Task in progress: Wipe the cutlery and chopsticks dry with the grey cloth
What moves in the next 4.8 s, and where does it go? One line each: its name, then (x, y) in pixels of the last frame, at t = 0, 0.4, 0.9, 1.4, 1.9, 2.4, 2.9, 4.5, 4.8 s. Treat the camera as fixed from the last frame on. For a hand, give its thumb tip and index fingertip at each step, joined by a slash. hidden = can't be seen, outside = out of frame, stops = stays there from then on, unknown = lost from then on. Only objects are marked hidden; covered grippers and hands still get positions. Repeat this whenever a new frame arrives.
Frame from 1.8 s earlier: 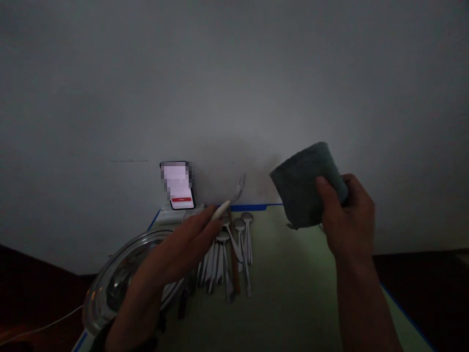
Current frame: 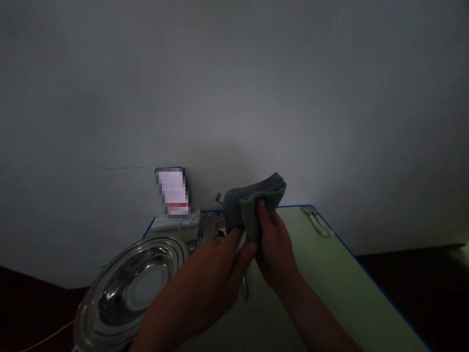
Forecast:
grey cloth: (251, 203) (265, 215) (279, 204) (248, 202) (276, 198) (246, 202) (249, 210) (266, 218) (260, 201)
white-handled fork: (243, 241) (242, 255) (249, 250) (237, 234) (217, 217) (241, 232) (233, 234) (241, 212) (236, 208)
left hand: (252, 249)/(249, 254) (245, 277)/(241, 287) (256, 264)/(252, 288) (249, 237)/(245, 257) (222, 230)/(216, 254) (245, 244)/(249, 250) (233, 241)/(230, 261) (235, 242)/(237, 242) (234, 240)/(236, 237)
right hand: (259, 204)/(246, 201) (264, 226)/(249, 220) (273, 210)/(263, 215) (255, 204)/(247, 201) (290, 187)/(277, 178) (253, 205)/(246, 197) (253, 207)/(249, 206) (269, 198)/(254, 205) (264, 197)/(256, 195)

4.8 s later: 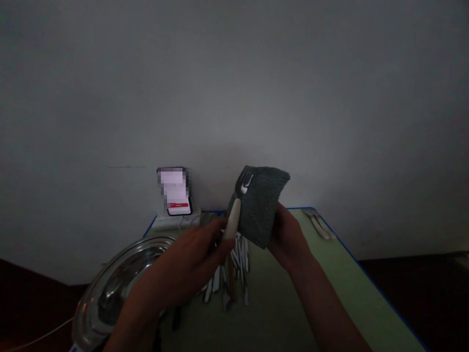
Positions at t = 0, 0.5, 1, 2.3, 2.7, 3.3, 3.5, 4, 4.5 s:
grey cloth: (260, 202) (263, 213) (257, 214) (261, 216) (241, 215) (244, 229) (238, 237) (241, 244) (256, 261)
white-handled fork: (236, 209) (246, 252) (246, 247) (238, 208) (246, 210) (237, 206) (229, 214) (227, 219) (234, 237)
left hand: (233, 242)/(235, 239) (248, 272)/(247, 266) (243, 269)/(240, 262) (221, 241)/(219, 253) (239, 244)/(230, 261) (220, 220)/(219, 222) (219, 217)/(216, 216) (221, 222)/(220, 220) (227, 233)/(222, 243)
right hand: (265, 199)/(257, 196) (272, 195)/(260, 199) (266, 200)/(258, 203) (269, 196)/(257, 195) (255, 204)/(246, 203) (245, 213)/(239, 208) (238, 226)/(232, 220) (239, 234)/(231, 226) (253, 254)/(248, 249)

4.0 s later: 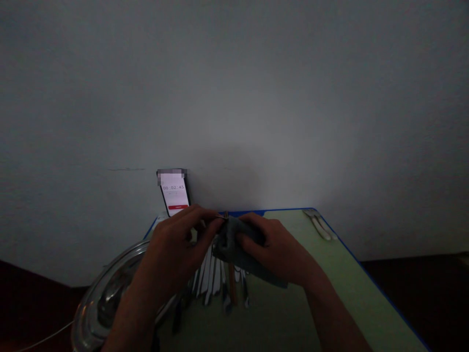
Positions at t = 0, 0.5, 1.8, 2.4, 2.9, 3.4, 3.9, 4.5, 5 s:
grey cloth: (240, 246) (255, 264) (257, 271) (280, 277) (275, 281) (264, 275) (294, 274) (285, 281) (274, 287)
white-handled fork: (226, 221) (233, 240) (239, 247) (235, 249) (241, 250) (235, 240) (245, 244) (250, 256) (240, 258)
left hand: (219, 225)/(219, 223) (226, 236)/(221, 246) (236, 249)/(230, 258) (212, 238)/(208, 259) (227, 236)/(225, 256) (240, 240)/(231, 256) (223, 247)/(228, 226) (220, 244)/(216, 261) (234, 258)/(224, 274)
right hand: (238, 237)/(230, 229) (252, 257)/(248, 252) (251, 260)/(253, 261) (265, 264)/(256, 254) (257, 264)/(256, 262) (246, 258)/(246, 258) (281, 253)/(276, 259) (266, 269)/(263, 269) (254, 277)/(254, 273)

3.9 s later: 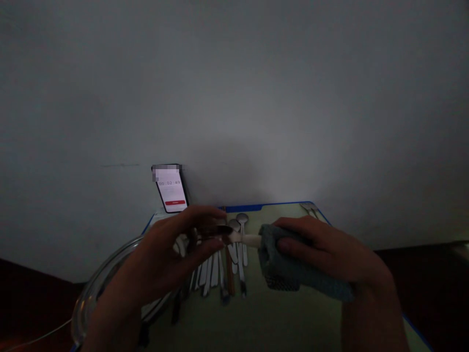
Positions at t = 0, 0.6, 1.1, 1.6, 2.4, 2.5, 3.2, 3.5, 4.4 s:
grey cloth: (289, 266) (280, 273) (270, 278) (250, 268) (250, 264) (252, 264) (256, 276) (268, 275) (256, 270)
white-handled fork: (240, 238) (245, 250) (236, 252) (218, 249) (221, 243) (222, 243) (224, 250) (232, 244) (230, 239)
left hand: (218, 241)/(223, 220) (215, 238)/(212, 254) (229, 251)/(220, 267) (207, 239)/(193, 258) (210, 245)/(215, 238) (210, 245)/(213, 239) (212, 252)/(215, 241) (218, 247)/(210, 245) (224, 252)/(211, 250)
right hand: (276, 245)/(272, 251) (261, 262)/(259, 262) (249, 269)/(250, 266) (231, 257)/(232, 254) (233, 250)/(231, 245) (233, 251)/(229, 245) (239, 260)/(233, 254) (247, 259)/(242, 250) (240, 262)/(239, 260)

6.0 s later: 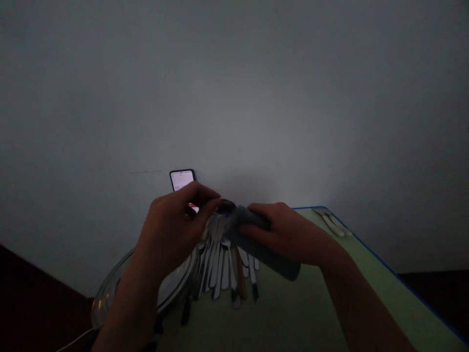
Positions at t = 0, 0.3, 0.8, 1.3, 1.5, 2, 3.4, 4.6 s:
grey cloth: (260, 244) (262, 253) (262, 253) (283, 245) (288, 251) (276, 263) (260, 246) (261, 209)
white-handled fork: (231, 208) (231, 226) (226, 220) (222, 214) (227, 221) (236, 232) (219, 198) (234, 208)
left hand: (221, 203)/(220, 204) (225, 223)/(219, 238) (233, 231)/(236, 242) (204, 212)/(204, 225) (210, 217)/(207, 233) (229, 226)/(226, 242) (228, 206)/(236, 201) (240, 222)/(239, 236)
right hand: (241, 228)/(247, 232) (243, 240)/(247, 245) (243, 238)/(246, 243) (260, 223)/(261, 228) (262, 231)/(264, 234) (249, 245)/(250, 246) (242, 221)/(239, 227) (272, 175)/(244, 188)

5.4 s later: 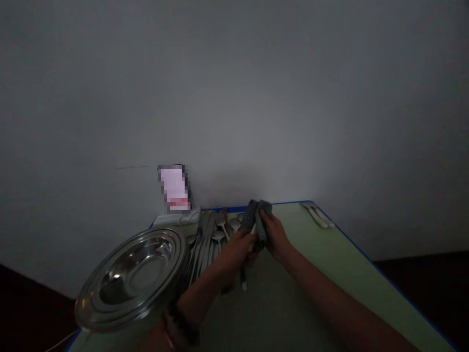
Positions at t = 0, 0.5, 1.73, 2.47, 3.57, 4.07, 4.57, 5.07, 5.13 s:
grey cloth: (255, 221) (257, 235) (258, 231) hidden (254, 242) (254, 240) (253, 234) (256, 233) (257, 231)
white-handled fork: (254, 232) (253, 245) (254, 244) (258, 235) (249, 230) (248, 230) (256, 246) (260, 254) (261, 254)
left hand: (260, 233)/(260, 240) (258, 247)/(260, 258) (258, 252)/(261, 252) (265, 254)/(266, 259) (261, 244)/(265, 268) (259, 244)/(264, 265) (267, 254)/(266, 270) (268, 265)/(266, 283) (269, 266)/(266, 284)
right hand: (258, 210)/(255, 214) (254, 229)/(253, 225) (263, 213)/(251, 223) unknown

